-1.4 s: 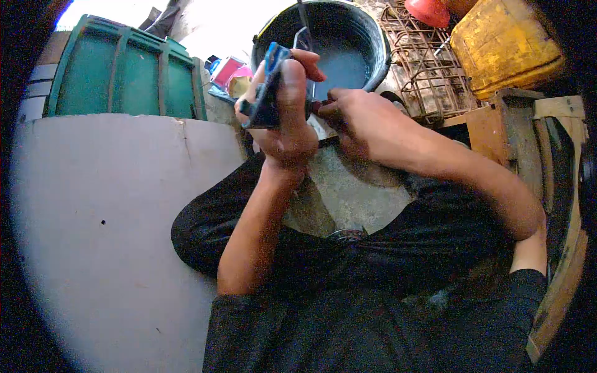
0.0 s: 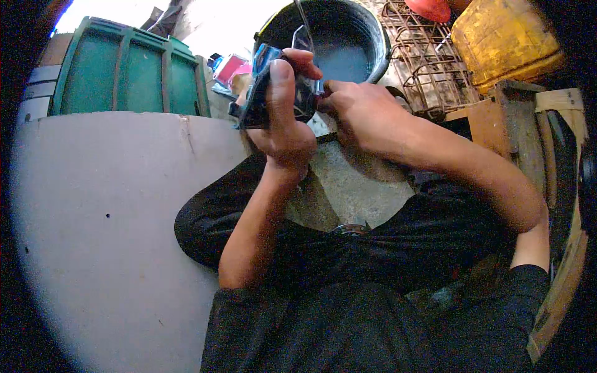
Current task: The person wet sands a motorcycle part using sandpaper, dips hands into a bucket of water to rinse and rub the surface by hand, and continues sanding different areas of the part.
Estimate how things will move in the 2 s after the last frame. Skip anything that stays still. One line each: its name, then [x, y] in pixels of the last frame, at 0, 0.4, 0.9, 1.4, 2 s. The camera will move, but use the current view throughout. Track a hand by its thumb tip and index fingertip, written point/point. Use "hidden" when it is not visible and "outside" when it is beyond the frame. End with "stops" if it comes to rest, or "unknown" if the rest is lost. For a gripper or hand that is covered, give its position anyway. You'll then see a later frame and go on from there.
blue motorcycle fairing part: [275, 86] [269, 81] [266, 81] [252, 69] [259, 66]
small piece of sandpaper: [320, 95] [317, 100] [320, 100] [305, 69] [305, 82]
left hand: [259, 62]/[298, 59] [255, 58]/[290, 55] [234, 59]/[279, 49] [173, 73]/[207, 49] [166, 69]/[205, 44]
right hand: [339, 124]/[335, 113] [338, 127]/[337, 119] [336, 121]/[333, 113] [345, 85]/[306, 69] [331, 98]/[317, 90]

